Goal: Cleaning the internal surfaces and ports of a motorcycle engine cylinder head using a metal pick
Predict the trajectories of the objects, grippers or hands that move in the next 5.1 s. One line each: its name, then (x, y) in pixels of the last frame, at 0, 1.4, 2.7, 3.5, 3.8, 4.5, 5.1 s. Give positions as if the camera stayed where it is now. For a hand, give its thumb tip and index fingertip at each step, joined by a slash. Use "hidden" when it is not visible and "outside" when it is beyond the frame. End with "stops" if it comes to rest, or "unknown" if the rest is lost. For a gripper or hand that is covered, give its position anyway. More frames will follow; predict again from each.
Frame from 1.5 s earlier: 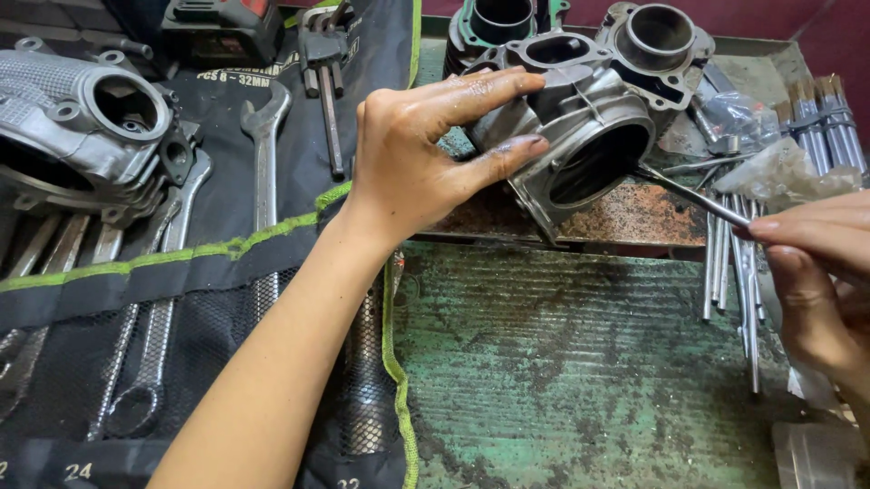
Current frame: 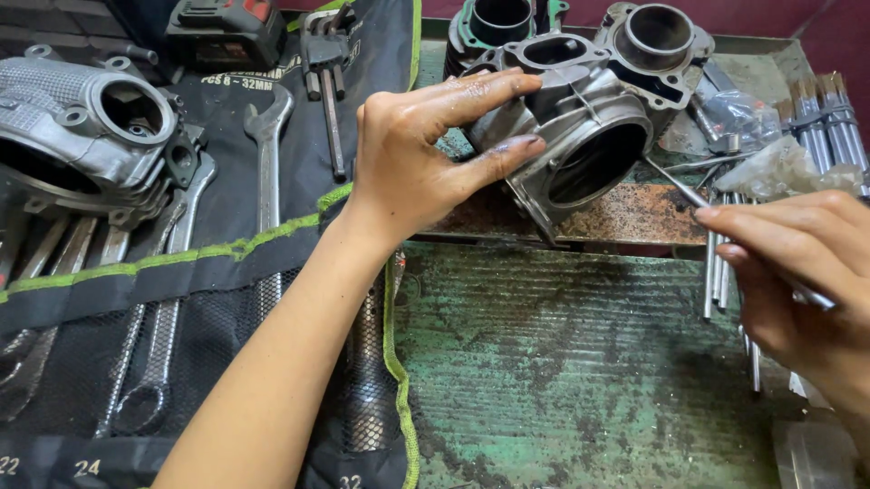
thin silver-handled cleaning brush: (737, 234) (751, 229) (737, 225) (764, 208) (753, 213) (734, 225) (734, 231)
right hand: (727, 242)/(708, 214) (742, 241)/(731, 211) (735, 246)/(724, 215) (842, 240)/(800, 221) (824, 246)/(788, 220) (755, 235)/(730, 221) (773, 240)/(734, 225)

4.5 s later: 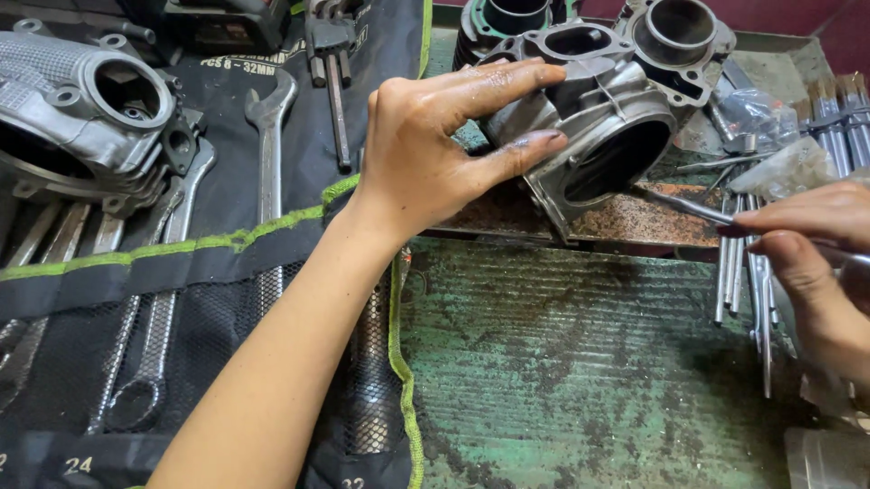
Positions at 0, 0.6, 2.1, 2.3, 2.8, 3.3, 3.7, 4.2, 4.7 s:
thin silver-handled cleaning brush: (752, 228) (757, 235) (756, 239) (790, 213) (797, 206) (749, 260) (733, 267) (758, 245) (721, 253)
left hand: (563, 134)/(557, 76) (558, 134)/(555, 76) (559, 137)/(542, 79) (560, 136)/(542, 83) (562, 136)/(541, 80) (549, 140)/(534, 85) (538, 141)/(522, 86) stops
right hand: (775, 239)/(747, 224) (799, 246)/(755, 229) (789, 239)/(750, 231) (812, 208)/(781, 208) outside/(836, 212) (767, 272)/(738, 253) (741, 274)/(715, 259) (777, 242)/(741, 239) (739, 270)/(711, 254)

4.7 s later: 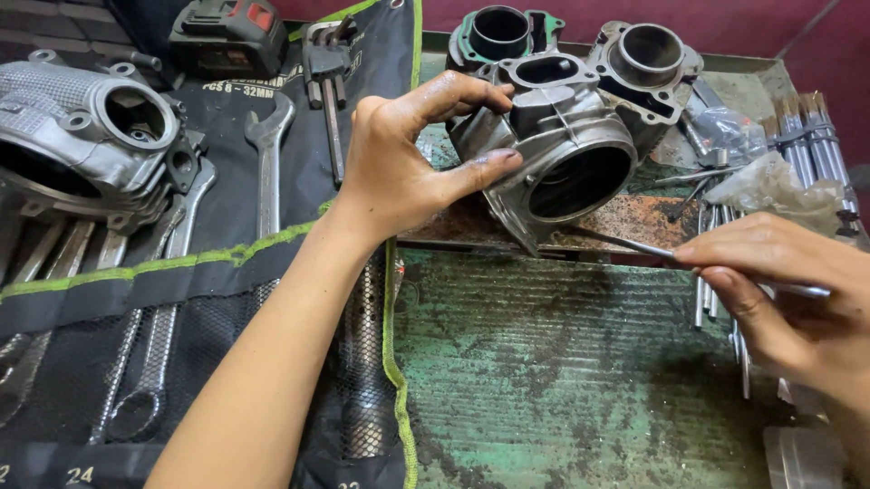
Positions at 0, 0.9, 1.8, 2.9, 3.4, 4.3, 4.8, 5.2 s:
finned silver cylinder head: (544, 144) (546, 143) (546, 145) (548, 146) (510, 158) (505, 163) (497, 163) (496, 164)
thin silver-handled cleaning brush: (691, 259) (668, 291) (669, 293) (730, 248) (736, 272) (746, 262) (682, 275) (678, 265)
left hand: (522, 159)/(505, 109) (520, 158)/(504, 111) (522, 156)/(505, 114) (532, 159)/(515, 75) (488, 204)/(482, 46) (456, 207)/(492, 73) (457, 204)/(481, 76) (455, 204)/(480, 79)
right hand: (707, 274)/(682, 261) (681, 322)/(654, 288) (695, 316)/(654, 296) (748, 248)/(711, 238) (763, 293)/(717, 263) (799, 285)/(747, 258) (694, 284)/(675, 272) (693, 277)/(670, 262)

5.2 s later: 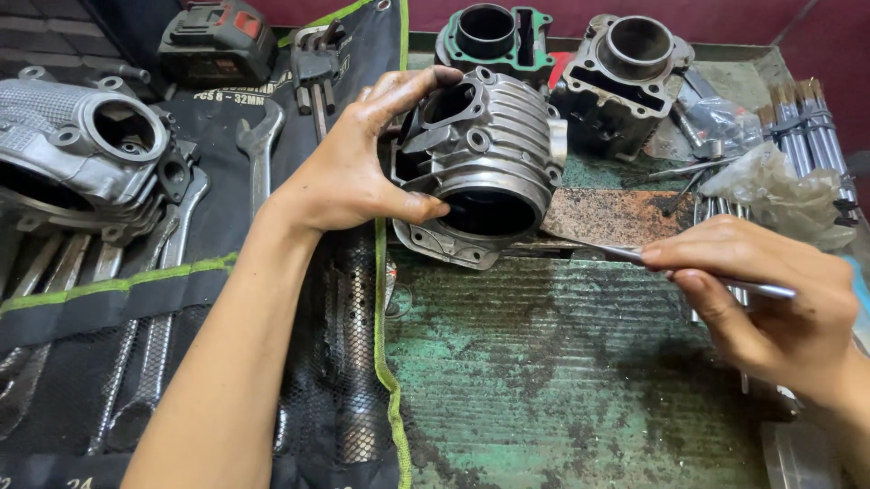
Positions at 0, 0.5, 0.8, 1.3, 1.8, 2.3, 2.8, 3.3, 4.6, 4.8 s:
thin silver-handled cleaning brush: (663, 261) (660, 258) (663, 264) (663, 270) (663, 281) (653, 295) (649, 300) (639, 302) (731, 242) (738, 237)
left hand: (439, 206)/(459, 79) (440, 207)/(459, 80) (440, 205)/(456, 76) (439, 208)/(456, 78) (438, 206)/(458, 76) (437, 207)/(456, 75) (440, 206)/(456, 76) (438, 207)/(455, 76) (444, 225)/(475, 90) (442, 222)/(473, 88)
right hand: (678, 273)/(656, 258) (674, 269)/(656, 257) (682, 277)/(660, 257) (674, 277)/(655, 266) (675, 301)/(647, 284) (664, 316)/(630, 296) (659, 319)/(624, 298) (647, 324)/(613, 301) (803, 287)/(740, 248) (818, 286)/(753, 243)

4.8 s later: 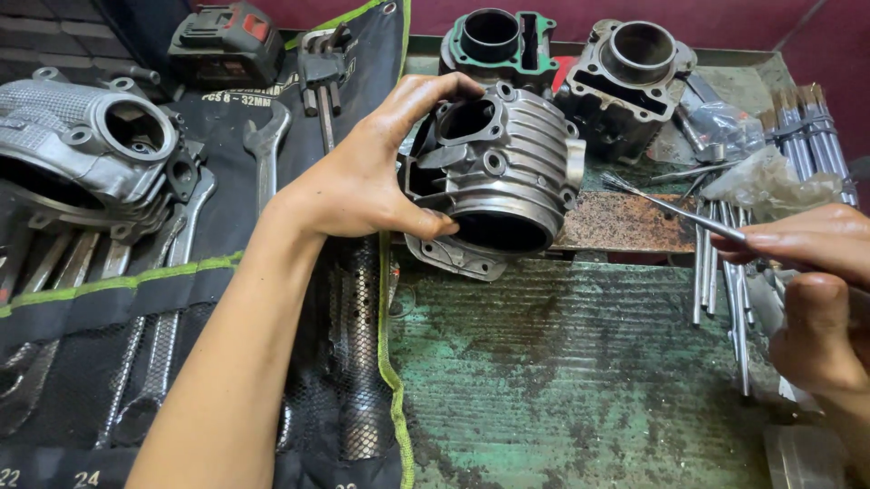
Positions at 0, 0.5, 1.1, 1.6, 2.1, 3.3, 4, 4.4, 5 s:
finned silver cylinder head: (489, 177) (496, 172) (476, 175) (494, 167) (530, 171) (531, 176) (535, 161) (536, 162) (542, 157)
thin silver-handled cleaning brush: (739, 238) (763, 217) (756, 213) (759, 216) (766, 215) (751, 249) (764, 244) (757, 235) (767, 215)
left hand: (447, 222)/(479, 90) (430, 203)/(488, 84) (426, 225)/(465, 90) (554, 189)/(498, 93) (561, 212)/(590, 107) (544, 286)/(466, 114) (534, 237)/(488, 106) (539, 224)/(486, 92) (546, 199)/(502, 62)
right hand: (818, 286)/(755, 244) (859, 272)/(787, 229) (796, 244)/(783, 216) (857, 268)/(784, 222) (866, 271)/(791, 224) (844, 278)/(772, 253) (802, 249)/(750, 236) (833, 259)/(769, 234) (854, 259)/(795, 218)

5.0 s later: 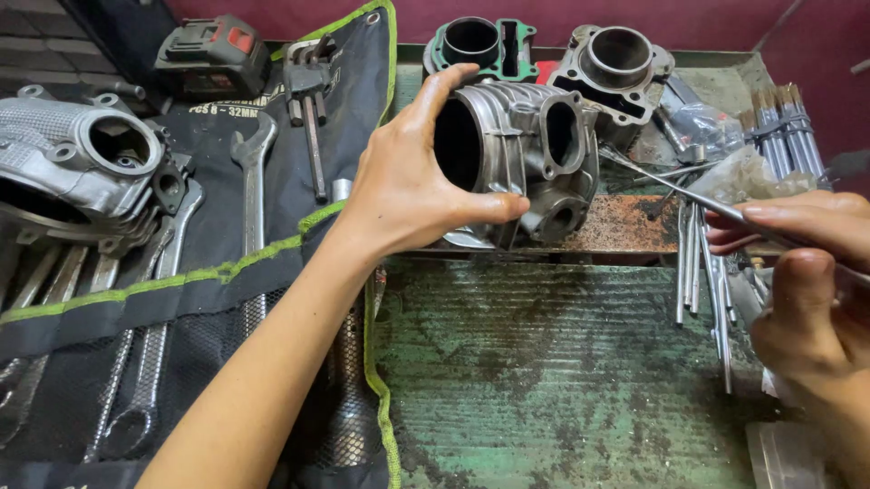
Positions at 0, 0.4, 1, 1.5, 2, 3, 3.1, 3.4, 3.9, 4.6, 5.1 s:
finned silver cylinder head: (517, 163) (519, 143) (524, 137) (522, 138) (523, 135) (519, 137) (520, 138) (519, 140) (520, 147) stops
thin silver-handled cleaning brush: (734, 216) (725, 208) (700, 245) (699, 201) (740, 214) (710, 171) (679, 177) (731, 190) (736, 176) (677, 214) (711, 213)
left hand: (522, 204)/(474, 71) (527, 169)/(482, 45) (530, 154)/(459, 32) (529, 159)/(451, 37) (528, 154)/(452, 40) (526, 157)/(451, 43) (526, 157)/(449, 42) (526, 163)/(451, 43) (526, 175)/(453, 47) stops
right hand: (814, 258)/(761, 218) (758, 230)/(720, 199) (710, 250)/(675, 234) (721, 215)/(691, 193) (772, 230)/(728, 207) (729, 196)/(712, 167) (690, 203)/(672, 179) (757, 207)/(717, 188) (776, 191)/(732, 172) (702, 227)/(663, 205) (754, 228)/(708, 209)

